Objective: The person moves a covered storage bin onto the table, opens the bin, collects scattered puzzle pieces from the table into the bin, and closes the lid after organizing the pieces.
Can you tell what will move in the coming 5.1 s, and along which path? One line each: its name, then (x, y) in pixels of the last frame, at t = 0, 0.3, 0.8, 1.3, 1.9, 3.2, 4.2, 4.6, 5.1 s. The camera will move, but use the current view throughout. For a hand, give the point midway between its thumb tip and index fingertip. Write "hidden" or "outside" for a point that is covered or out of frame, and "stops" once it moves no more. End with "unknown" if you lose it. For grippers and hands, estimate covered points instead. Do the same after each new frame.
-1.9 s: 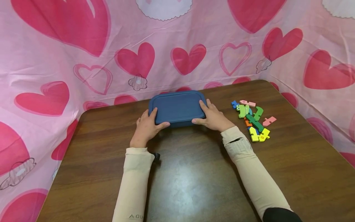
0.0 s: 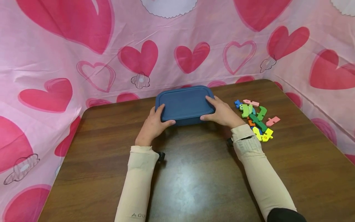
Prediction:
blue plastic lid: (185, 104) (184, 102) (177, 102) (160, 108) (129, 115) (125, 126) stops
left hand: (169, 112) (166, 111) (157, 111) (138, 125) (106, 136) (106, 145) (120, 120) (142, 114) (163, 111)
right hand: (204, 106) (203, 105) (197, 106) (178, 114) (146, 129) (138, 132) (138, 119) (159, 110) (193, 103)

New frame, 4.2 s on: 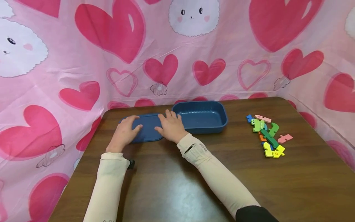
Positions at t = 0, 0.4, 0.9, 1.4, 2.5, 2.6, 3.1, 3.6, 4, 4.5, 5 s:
pink puzzle piece: (285, 139) (285, 139) (285, 139) (285, 139) (285, 137) (286, 138) (287, 138) (286, 132) (278, 127) (267, 123) (256, 120)
left hand: (139, 122) (159, 119) (178, 117) (181, 119) stops
right hand: (156, 122) (176, 116) (207, 112) (243, 110) (294, 138) (295, 140) (296, 143) (295, 139) (286, 134) (274, 129) (264, 124)

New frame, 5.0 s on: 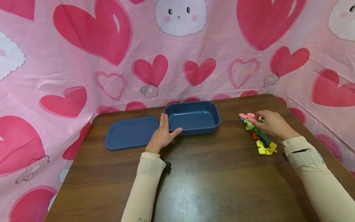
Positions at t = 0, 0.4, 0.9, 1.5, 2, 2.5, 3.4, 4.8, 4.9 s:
pink puzzle piece: (248, 118) (240, 117) (230, 116) (211, 122) (208, 123) stops
right hand: (256, 122) (247, 121) (238, 120) (219, 124) (215, 124) (215, 124) (214, 123) (268, 140) (269, 142)

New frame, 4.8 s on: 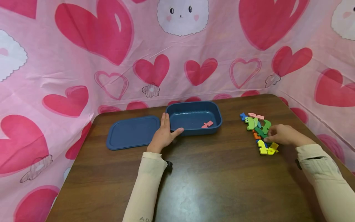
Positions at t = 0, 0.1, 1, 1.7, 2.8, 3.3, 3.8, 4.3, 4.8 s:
dark green puzzle piece: (262, 134) (262, 134) (249, 120) (223, 116) (207, 108) (205, 105) (204, 104) stops
right hand: (270, 140) (270, 142) (256, 127) (229, 120) (212, 109) (211, 107) stops

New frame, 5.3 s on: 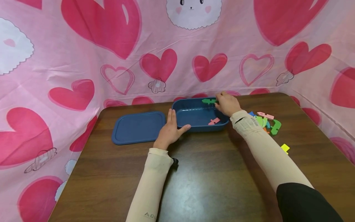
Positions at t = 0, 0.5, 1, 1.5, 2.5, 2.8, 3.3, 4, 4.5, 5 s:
dark green puzzle piece: (210, 101) (210, 113) stops
green L-shaped puzzle piece: (276, 127) (276, 127) (276, 127) (276, 127) (286, 133) (283, 133) (283, 131) (256, 116) (223, 112) (194, 113)
right hand: (217, 103) (217, 106) (228, 101) (268, 111) (292, 134) (289, 132) (288, 131) (262, 117) (229, 112) (199, 112)

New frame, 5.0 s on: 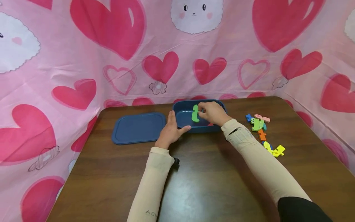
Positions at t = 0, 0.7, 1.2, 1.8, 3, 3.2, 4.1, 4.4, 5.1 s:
green L-shaped puzzle piece: (195, 113) (178, 119) (178, 123) (179, 123) (181, 123) stops
orange puzzle piece: (262, 135) (262, 135) (262, 135) (262, 135) (262, 135) (262, 135) (249, 127) (240, 121) (217, 115)
right hand: (200, 113) (182, 119) (182, 123) (183, 125) unknown

